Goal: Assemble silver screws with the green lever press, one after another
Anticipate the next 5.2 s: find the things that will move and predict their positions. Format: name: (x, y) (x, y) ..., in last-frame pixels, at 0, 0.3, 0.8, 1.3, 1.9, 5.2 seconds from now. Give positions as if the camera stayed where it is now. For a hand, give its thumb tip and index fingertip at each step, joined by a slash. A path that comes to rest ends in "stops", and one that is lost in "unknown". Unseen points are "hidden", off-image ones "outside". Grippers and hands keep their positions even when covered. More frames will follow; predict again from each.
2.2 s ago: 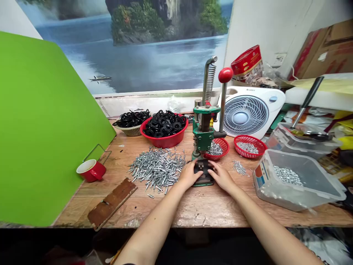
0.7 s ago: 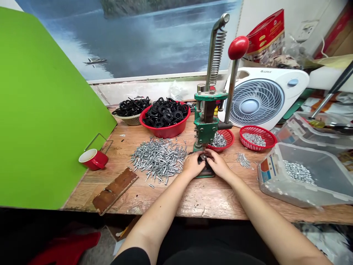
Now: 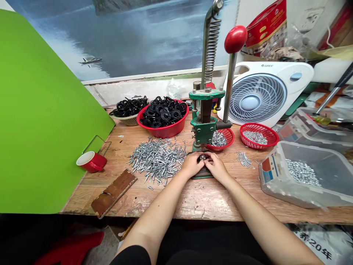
press lever with red knob: (236, 40) (236, 40) (236, 40) (236, 40) (236, 40) (295, 181)
silver screw: hidden hidden hidden (184, 165) (189, 173) (203, 152)
left hand: (204, 161)/(206, 153) (175, 156)/(179, 154) (184, 161)/(182, 161) (183, 167)/(185, 163) (187, 175)/(188, 172) (202, 155)/(206, 155)
right hand: (206, 162)/(203, 154) (204, 162)/(203, 154) (204, 162)/(203, 153) (217, 172)/(215, 166) (198, 175)/(193, 170) (278, 185)/(261, 166)

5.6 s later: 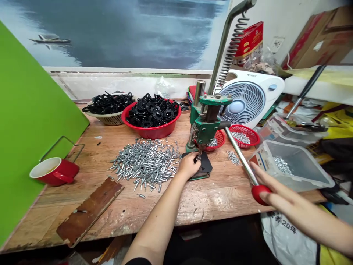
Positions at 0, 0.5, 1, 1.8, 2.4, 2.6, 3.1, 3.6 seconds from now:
press lever with red knob: (262, 194) (218, 167) (237, 183) (236, 46) (243, 44) stops
black square die plate: (201, 164) (201, 164) (201, 164) (201, 164) (193, 162) (193, 161) (196, 165) (199, 167)
left hand: (198, 161)/(202, 153) (197, 160)/(201, 153) (200, 159)/(198, 153) (197, 160)/(199, 153) (183, 163)/(181, 159) (185, 163)/(183, 160) (186, 167)/(184, 165) (198, 168)/(199, 156)
right hand: (254, 189)/(246, 165) (213, 157)/(214, 157) (230, 169)/(228, 153) (250, 23)/(225, 44) (206, 157)/(203, 155) (203, 157)/(200, 154) (206, 160)/(203, 156) (199, 158)/(197, 156)

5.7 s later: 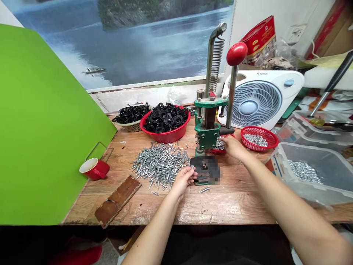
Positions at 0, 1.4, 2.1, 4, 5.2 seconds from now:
press lever with red knob: (237, 54) (237, 54) (237, 54) (302, 137) (305, 136)
silver screw: (194, 169) (197, 163) (202, 158) (204, 159) (205, 161)
left hand: (195, 169)/(195, 169) (197, 162)/(199, 161) (204, 158)/(205, 156) (203, 161)/(205, 157) (208, 166)/(207, 158)
right hand: (222, 144)/(220, 143) (208, 165)/(202, 163) (206, 166)/(202, 159) (304, 122)/(279, 124) (304, 119)/(274, 120)

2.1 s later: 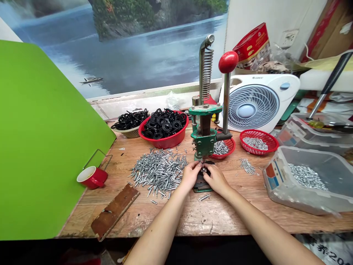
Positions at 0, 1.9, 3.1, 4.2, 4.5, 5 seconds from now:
press lever with red knob: (228, 62) (302, 147) (301, 147) hidden hidden hidden
left hand: (202, 164)/(204, 163) (202, 168)/(204, 164) (207, 173)/(206, 164) stops
right hand: (205, 173)/(202, 165) (296, 133)/(271, 135) (297, 130)/(265, 132) unknown

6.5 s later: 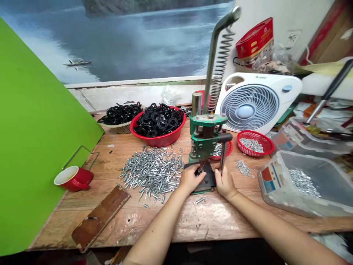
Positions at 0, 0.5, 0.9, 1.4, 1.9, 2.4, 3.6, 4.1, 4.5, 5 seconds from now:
press lever with red knob: (220, 179) (230, 137) (252, 55) (247, 56) stops
black square die plate: (204, 177) (204, 177) (204, 177) (202, 178) (201, 181) (202, 188) stops
silver screw: (202, 170) (201, 170) (201, 171) (201, 173) (200, 174) (200, 175) (205, 207) (200, 203) stops
left hand: (204, 174)/(202, 166) (205, 182)/(204, 178) (203, 183)/(202, 168) (193, 178)/(191, 166) (189, 181)/(187, 171) (203, 184)/(203, 172) (205, 212)/(206, 208) (180, 193)/(180, 189) (177, 195)/(179, 191) (177, 189)/(177, 188)

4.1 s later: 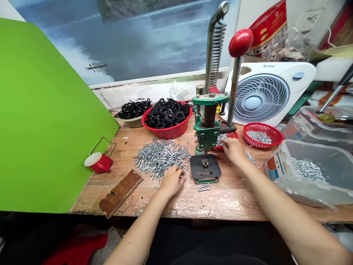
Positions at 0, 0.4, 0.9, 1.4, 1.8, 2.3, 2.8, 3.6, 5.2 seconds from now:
press lever with red knob: (241, 43) (241, 43) (241, 43) (241, 43) (241, 43) (241, 43) (241, 43) hidden (306, 100)
silver screw: hidden hidden (180, 170) (191, 161) (197, 159) (203, 157) (206, 158) stops
left hand: (185, 176)/(185, 174) (182, 178)/(184, 175) (182, 173)/(182, 173) (193, 162)/(195, 160) (195, 156)/(197, 155) (203, 157)/(204, 155) (206, 161)/(206, 158) stops

